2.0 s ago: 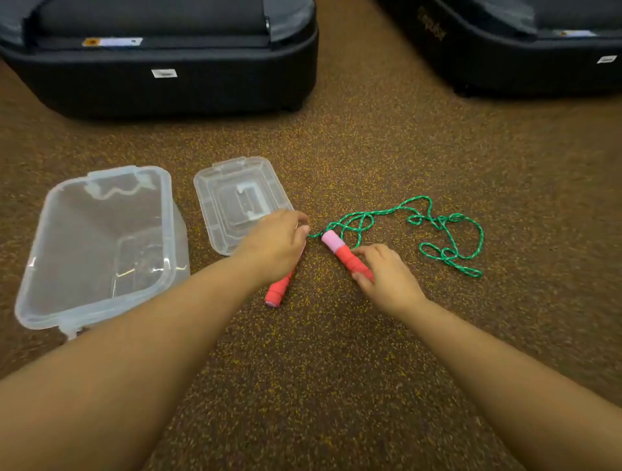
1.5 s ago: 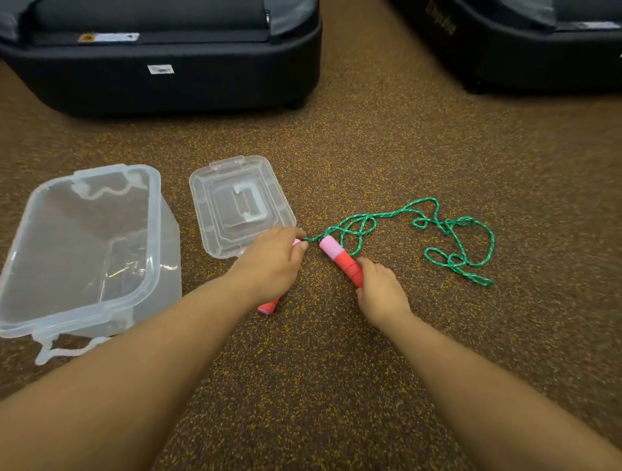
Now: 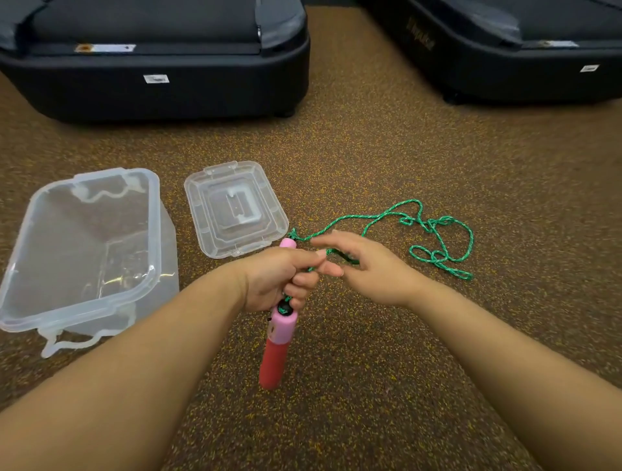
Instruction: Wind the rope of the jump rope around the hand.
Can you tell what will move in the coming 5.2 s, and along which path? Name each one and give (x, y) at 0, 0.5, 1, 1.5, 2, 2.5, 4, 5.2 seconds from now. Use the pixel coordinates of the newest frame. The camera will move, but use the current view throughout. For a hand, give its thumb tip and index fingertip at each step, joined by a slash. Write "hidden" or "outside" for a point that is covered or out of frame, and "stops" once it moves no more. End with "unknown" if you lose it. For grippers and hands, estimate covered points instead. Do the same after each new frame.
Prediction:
green jump rope with red and pink handles: (316, 272) (317, 268) (320, 270) (307, 253) (308, 260) (298, 265) (293, 266) (276, 253)
left hand: (325, 254)/(339, 275) (321, 226)/(358, 278) (337, 238)/(370, 255) (321, 231)/(318, 249) (297, 196)/(329, 200) (288, 195)/(340, 246) (297, 192)/(343, 261) (253, 187)/(289, 203)
right hand: (338, 266)/(312, 243) (334, 234)/(330, 239) (332, 222)/(329, 225) (365, 210)/(362, 203) (338, 264)/(341, 265) (320, 231)/(321, 242) (328, 199)/(328, 218) (283, 300)/(293, 301)

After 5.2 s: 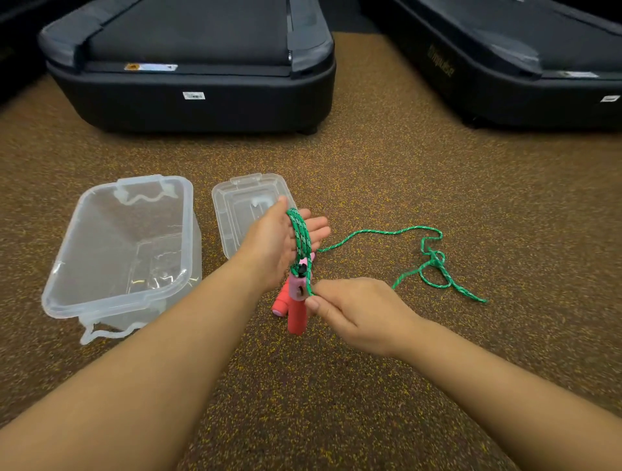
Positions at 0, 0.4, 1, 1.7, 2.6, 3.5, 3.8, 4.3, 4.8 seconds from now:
green jump rope with red and pink handles: (303, 260) (306, 269) (305, 269) (305, 262) (305, 263) (305, 274) (310, 278) (311, 275) (297, 262)
left hand: (285, 198)/(315, 214) (305, 204)/(342, 252) (320, 215)/(341, 227) (285, 202)/(319, 221) (298, 199)/(301, 223) (319, 222)/(344, 264) (331, 229)/(334, 259) (320, 212)/(327, 237) (266, 178)/(273, 197)
right hand: (310, 303)/(317, 306) (342, 213)/(334, 231) (336, 262)/(332, 280) (313, 280)/(309, 288) (339, 256)/(330, 275) (339, 221)/(342, 247) (350, 227)/(349, 255) (343, 228)/(343, 256) (350, 291)/(334, 273)

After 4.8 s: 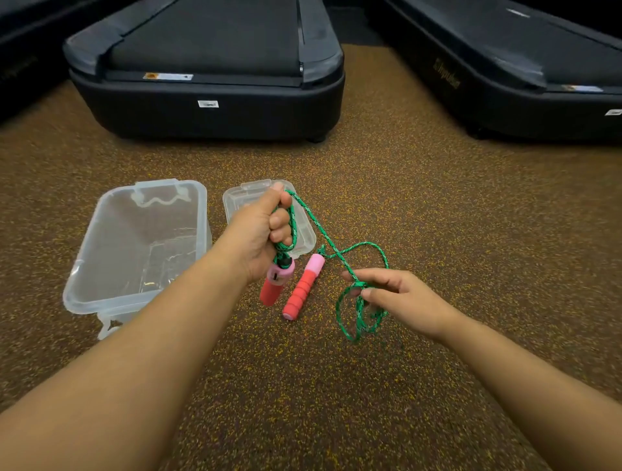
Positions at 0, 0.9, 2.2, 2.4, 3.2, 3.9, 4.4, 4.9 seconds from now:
green jump rope with red and pink handles: (309, 264) (319, 277) (310, 272) (312, 274) (312, 270) (299, 269) (300, 261) (305, 269)
left hand: (282, 183)/(289, 201) (330, 212)/(332, 234) (347, 222)/(354, 257) (343, 221)/(344, 252) (313, 214)/(339, 258) (314, 211)/(322, 237) (288, 191)/(314, 202) (308, 219)/(318, 269)
right hand: (359, 294)/(343, 277) (344, 251)/(333, 230) (353, 210)/(351, 233) (350, 222)/(351, 246) (330, 243)/(326, 266) (362, 241)/(342, 249) (336, 291)/(337, 305) (321, 239)/(317, 262)

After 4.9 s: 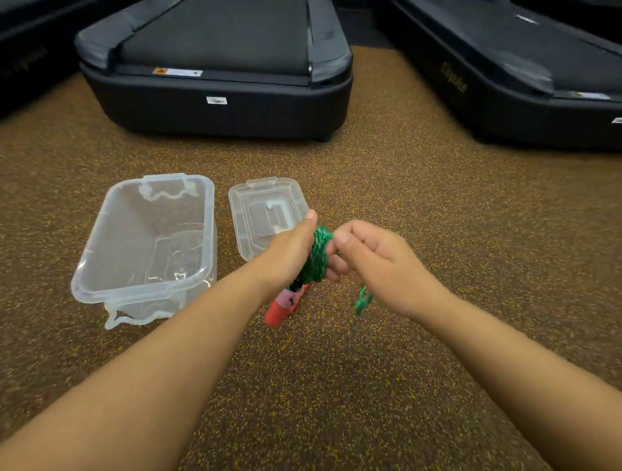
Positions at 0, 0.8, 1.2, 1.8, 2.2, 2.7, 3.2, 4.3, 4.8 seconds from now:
green jump rope with red and pink handles: (313, 264) (313, 269) (306, 252) (312, 271) (314, 270) (304, 258) (307, 263) (305, 253) (321, 256)
left hand: (316, 215)/(326, 264) (319, 200)/(342, 225) (305, 202)/(324, 209) (347, 222)/(359, 260) (326, 206)/(330, 231) (291, 194)/(302, 209) (299, 200)/(341, 242) (304, 189)/(323, 197) (316, 199)/(328, 258)
right hand: (331, 234)/(326, 256) (349, 257)/(344, 279) (319, 294)/(316, 313) (365, 209)/(357, 232) (357, 236)/(349, 256) (325, 289)/(327, 301) (310, 288)/(317, 304) (332, 264)/(323, 280) (331, 237)/(321, 258)

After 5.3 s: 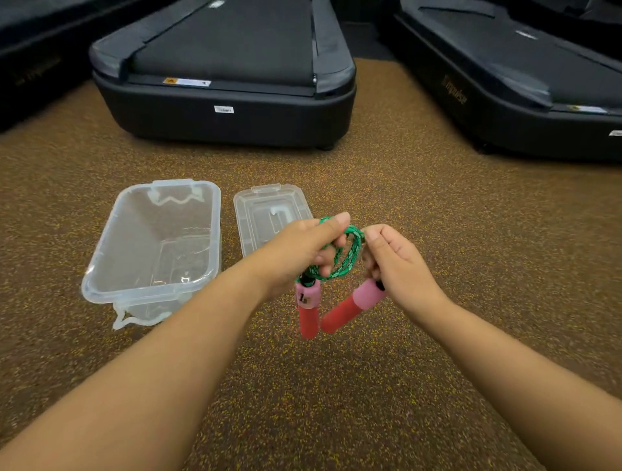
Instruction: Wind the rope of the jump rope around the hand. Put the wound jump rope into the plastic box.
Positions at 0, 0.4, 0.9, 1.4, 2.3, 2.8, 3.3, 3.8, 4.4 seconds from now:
green jump rope with red and pink handles: (335, 272) (333, 271) (328, 275) (331, 255) (281, 194) (236, 197) (183, 203) (185, 214) (196, 257)
left hand: (347, 217)/(341, 248) (343, 193)/(339, 238) (348, 260)/(352, 251) (333, 229)/(337, 217) (277, 140)/(279, 141) (227, 139)/(233, 140) (164, 146)/(169, 133) (166, 169)/(173, 162) (188, 225)/(185, 228)
right hand: (367, 230)/(358, 246) (342, 243)/(321, 253) (341, 249)/(329, 250) (343, 240)/(334, 234) (249, 279)/(258, 246) (204, 257)/(207, 252) (161, 230)/(163, 227) (167, 237)/(172, 232) (185, 254)/(190, 255)

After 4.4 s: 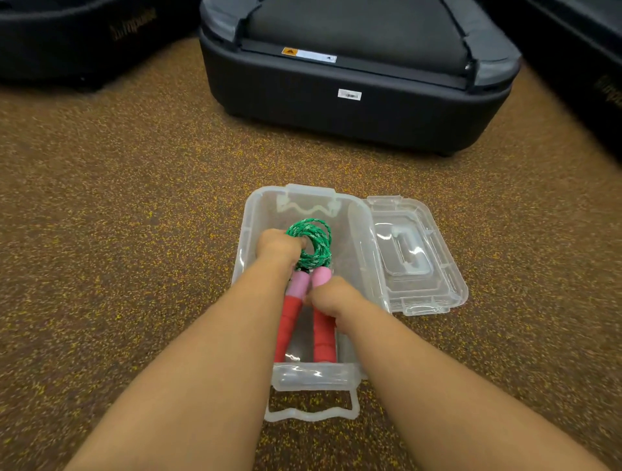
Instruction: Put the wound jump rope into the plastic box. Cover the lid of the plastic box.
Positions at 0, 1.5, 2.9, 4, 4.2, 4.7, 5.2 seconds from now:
green jump rope with red and pink handles: (309, 282) (299, 291) (313, 282) stops
clear plastic box lid: (410, 254) (410, 254) (410, 254) (532, 278) (520, 265) (448, 255) (331, 254)
left hand: (309, 243)/(301, 244) (290, 247)/(289, 251) (426, 326)/(431, 297) (546, 330)/(514, 257) (513, 271)/(510, 235) (437, 223)/(389, 181) (278, 243)/(286, 192)
right hand: (311, 286)/(312, 285) (315, 273)/(299, 261) (495, 375)/(481, 352) outside outside (586, 307)/(590, 262) (423, 276)/(429, 248)

